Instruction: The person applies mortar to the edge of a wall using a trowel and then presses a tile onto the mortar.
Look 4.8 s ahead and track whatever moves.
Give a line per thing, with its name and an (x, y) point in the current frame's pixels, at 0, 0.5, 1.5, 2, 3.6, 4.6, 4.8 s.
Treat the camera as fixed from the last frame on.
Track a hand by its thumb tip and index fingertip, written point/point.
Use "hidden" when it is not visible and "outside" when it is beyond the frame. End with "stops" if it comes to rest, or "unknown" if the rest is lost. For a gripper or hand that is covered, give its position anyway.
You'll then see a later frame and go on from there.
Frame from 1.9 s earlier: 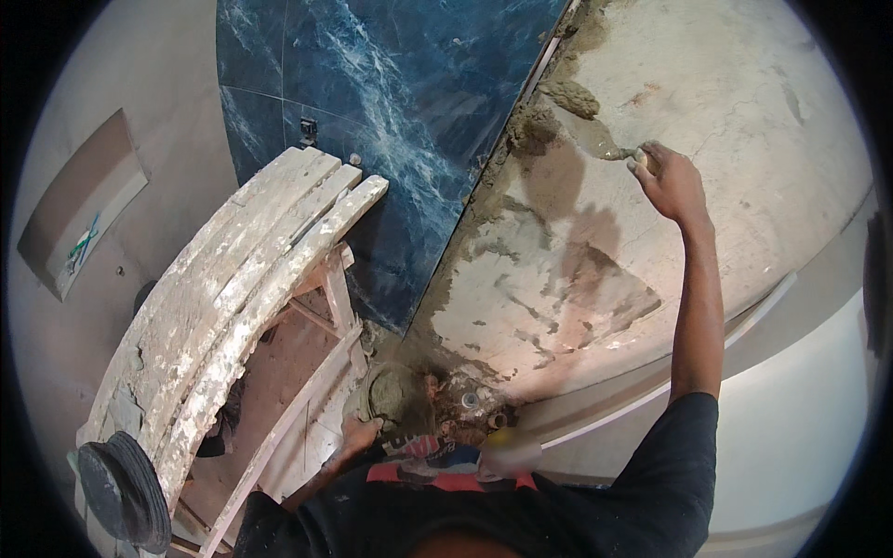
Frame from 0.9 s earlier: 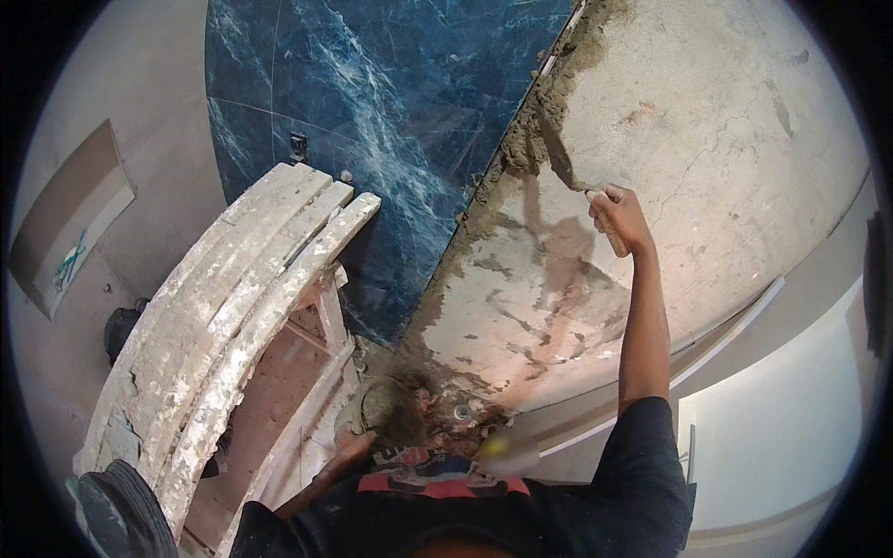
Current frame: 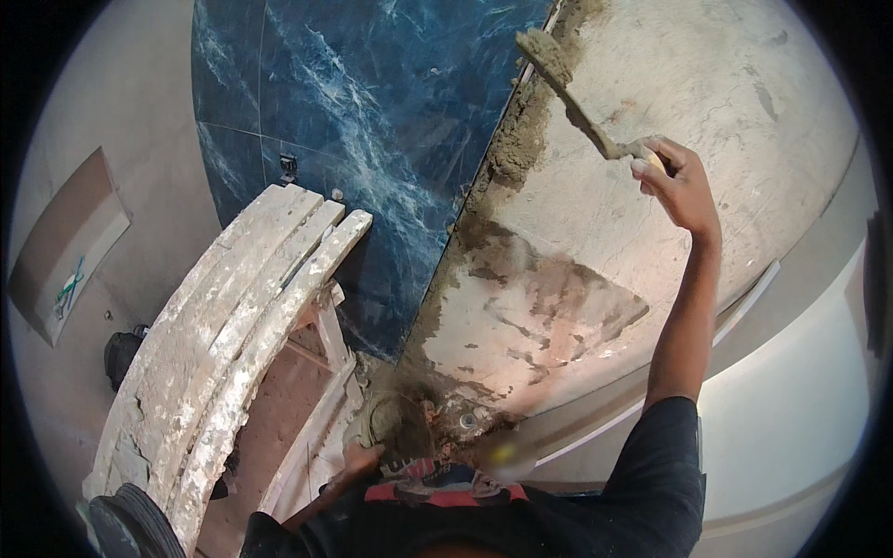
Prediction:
pointed steel trowel with wooden handle: (593, 131) (600, 131) (586, 135) (552, 118) (526, 111) (510, 151) (505, 147)
right hand: (635, 163)/(631, 152) (605, 157)/(587, 156) (601, 174)/(617, 166) (535, 144)/(544, 149) (494, 128)/(514, 138) (484, 168)/(500, 175) (477, 166)/(494, 175)

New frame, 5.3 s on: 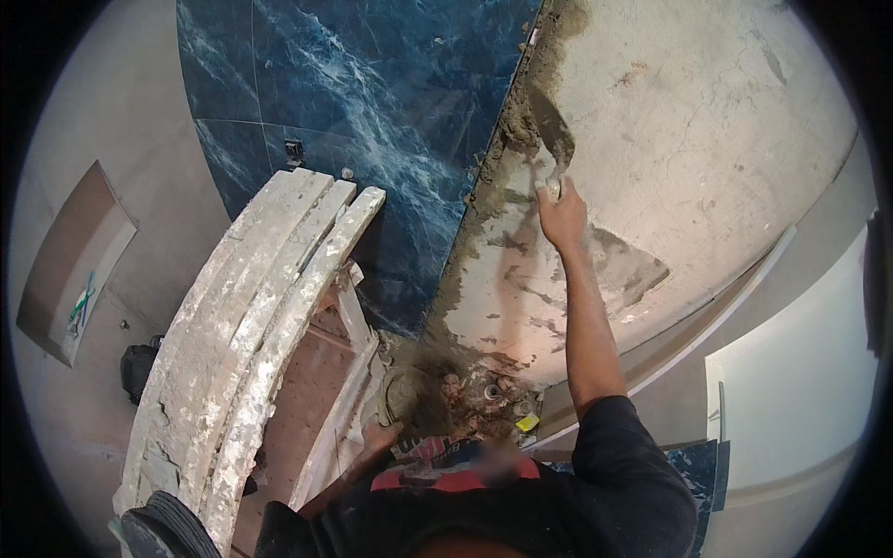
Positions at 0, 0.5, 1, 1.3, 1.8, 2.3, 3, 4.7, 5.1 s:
pointed steel trowel with wooden handle: (558, 146) (556, 158) (594, 174) (502, 375) (533, 218) (517, 182) (508, 204) (518, 166) (519, 152)
left hand: (399, 425)/(390, 421) (403, 425)/(393, 422) (402, 419)/(392, 418) (401, 412)/(392, 409) (404, 414)/(396, 409) (400, 416)/(389, 415) (398, 409)/(387, 408) (400, 408)/(389, 406) (407, 407)/(393, 406)
right hand: (539, 186)/(560, 179) (555, 201)/(571, 192) (588, 218)/(601, 208) (512, 386)/(520, 370) (523, 252)/(529, 257) (506, 210)/(522, 207) (493, 231)/(511, 231) (496, 191)/(514, 191) (494, 176)/(512, 181)

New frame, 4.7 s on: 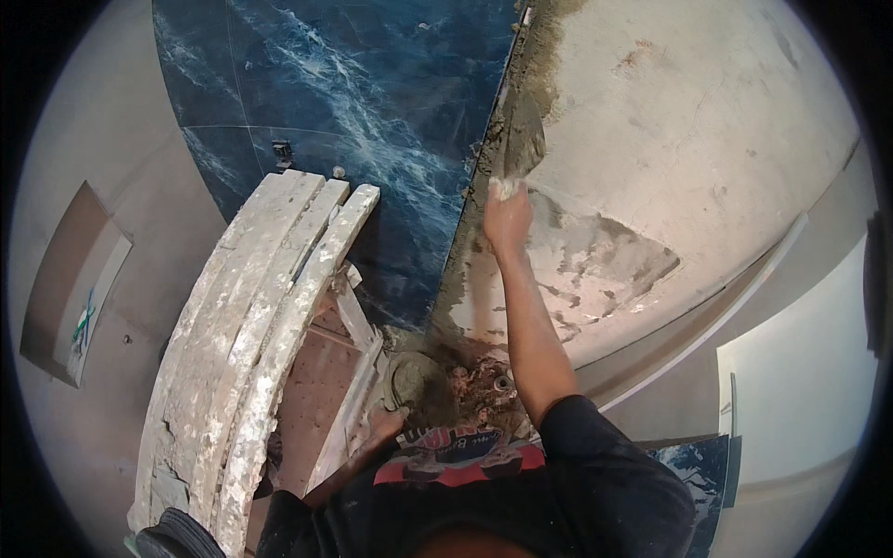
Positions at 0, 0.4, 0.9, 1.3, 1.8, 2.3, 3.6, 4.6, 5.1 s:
pointed steel trowel with wooden handle: (519, 156) (519, 141) (507, 153) (522, 186) (565, 166) (581, 130) (522, 288) (563, 130) (545, 130)
right hand: (496, 184)/(516, 184) (494, 169)/(513, 173) (486, 180)/(503, 186) (499, 215)/(522, 212) (565, 206)/(582, 202) (580, 175)/(595, 164) (518, 333)/(528, 325) (544, 173)/(557, 166) (533, 175)/(550, 162)

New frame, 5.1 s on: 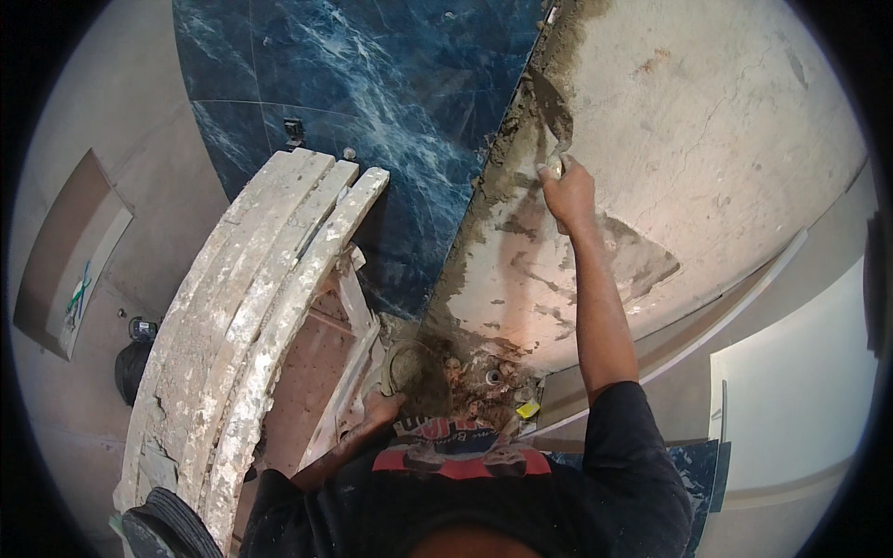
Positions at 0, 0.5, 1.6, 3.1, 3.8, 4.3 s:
pointed steel trowel with wooden handle: (558, 126) (540, 164) (533, 130) (506, 183) (505, 191) (508, 196)
right hand: (543, 168)/(560, 157) (528, 206)/(542, 199) (502, 157)/(510, 164) (485, 211)/(504, 209) (487, 220)/(502, 219) (495, 227)/(511, 220)

